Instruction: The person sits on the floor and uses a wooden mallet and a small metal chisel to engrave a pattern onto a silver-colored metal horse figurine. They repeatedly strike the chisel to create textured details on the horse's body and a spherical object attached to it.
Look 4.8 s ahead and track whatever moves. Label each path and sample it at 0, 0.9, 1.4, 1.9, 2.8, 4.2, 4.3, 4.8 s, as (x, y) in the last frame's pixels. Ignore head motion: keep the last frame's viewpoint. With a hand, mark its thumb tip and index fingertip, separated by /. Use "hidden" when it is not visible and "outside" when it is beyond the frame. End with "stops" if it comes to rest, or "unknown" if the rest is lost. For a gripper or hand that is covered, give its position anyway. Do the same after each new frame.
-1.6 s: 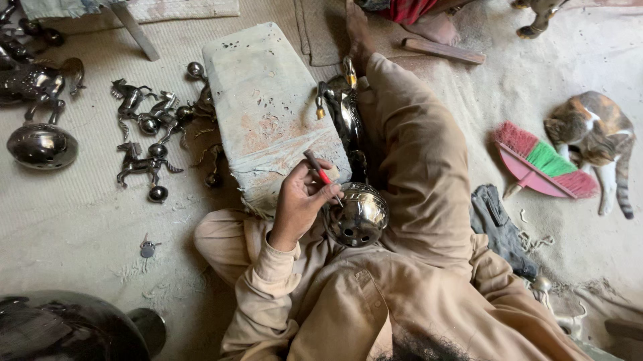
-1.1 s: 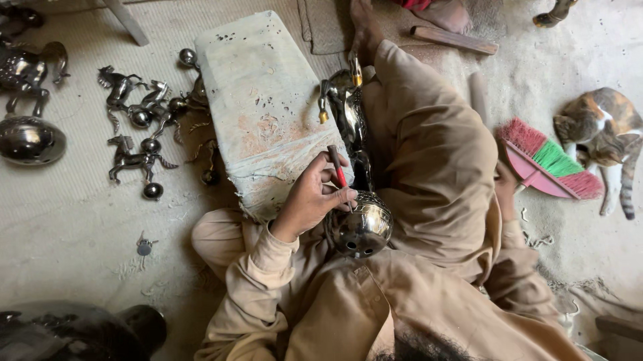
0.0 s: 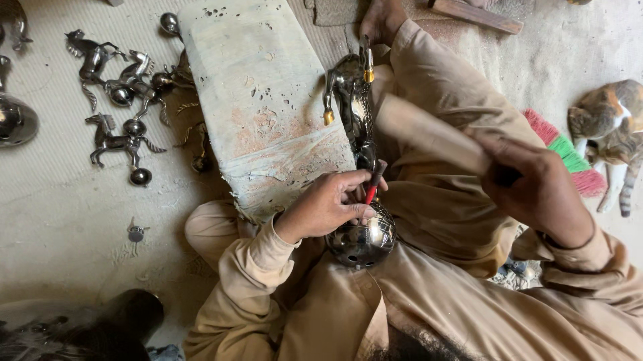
small metal chisel with red band: (373, 191) (353, 190) (357, 193) (345, 190) (340, 196) (347, 196) stops
wooden stick mallet: (457, 148) (428, 148) (434, 154) (427, 147) (411, 138) (426, 150) (421, 156) (428, 133)
left hand: (375, 212)/(384, 188) (366, 209)/(359, 187) (366, 214)/(363, 192) (356, 210)/(355, 181) (354, 212)/(346, 194) (358, 215)/(356, 190) (358, 216)/(359, 193) (361, 220)/(356, 195)
right hand: (485, 177)/(464, 148) (463, 156)/(431, 122) (458, 160)/(436, 130) (457, 163)/(430, 125) (445, 150)/(415, 116) (459, 168)/(428, 133) (459, 161)/(431, 130) (459, 160)/(434, 119)

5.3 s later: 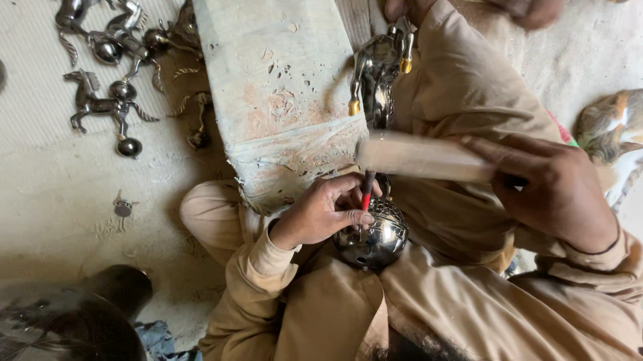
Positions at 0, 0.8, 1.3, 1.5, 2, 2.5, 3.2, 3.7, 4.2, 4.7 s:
small metal chisel with red band: (366, 200) (364, 199) (366, 202) (364, 203) (357, 185) (355, 185) (353, 187) (353, 189) (354, 195) (357, 200)
wooden stick mallet: (457, 162) (464, 147) (462, 165) (456, 162) (447, 120) (433, 106) (441, 130) (443, 123) (440, 130) (452, 147)
left hand: (373, 221)/(377, 199) (373, 220)/(373, 195) (371, 224)/(377, 198) (372, 224)/(373, 202) (369, 202)/(367, 168) (368, 202)/(363, 176) (367, 203)/(359, 179) (367, 206)/(361, 182) (370, 211)/(361, 189) (369, 217)/(361, 198)
right hand: (489, 176)/(467, 143) (490, 169)/(475, 134) (488, 169)/(468, 144) (489, 172)/(464, 142) (481, 138)/(455, 101) (464, 119)/(446, 113) (469, 128)/(437, 111) (467, 124)/(436, 107) (479, 130)/(443, 116) (490, 148)/(459, 118)

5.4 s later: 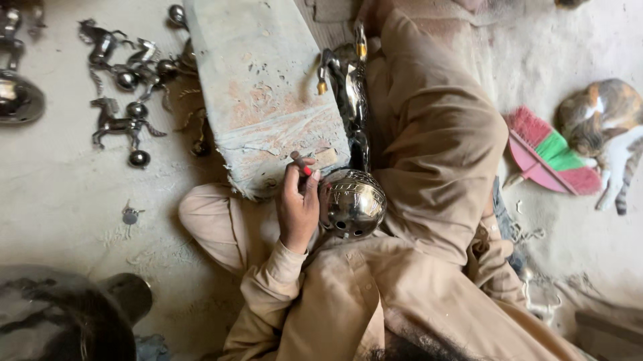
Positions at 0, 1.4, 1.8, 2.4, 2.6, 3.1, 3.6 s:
small metal chisel with red band: (304, 167) hidden (114, 269) (217, 230) (214, 209) (167, 179) (174, 162)
large engraved metal horse figurine on sphere: (353, 112) (424, 129) (258, 36) (216, 38) (220, 27) outside outside
left hand: (315, 172)/(312, 164) (309, 234)/(309, 212) (227, 282)/(151, 271) (228, 224)/(227, 212) (221, 207)/(226, 195) (185, 174)/(200, 151) (196, 165)/(205, 139)
right hand: (476, 163)/(484, 155) (560, 23)/(519, 76) outside outside outside outside (523, 188)/(555, 137)

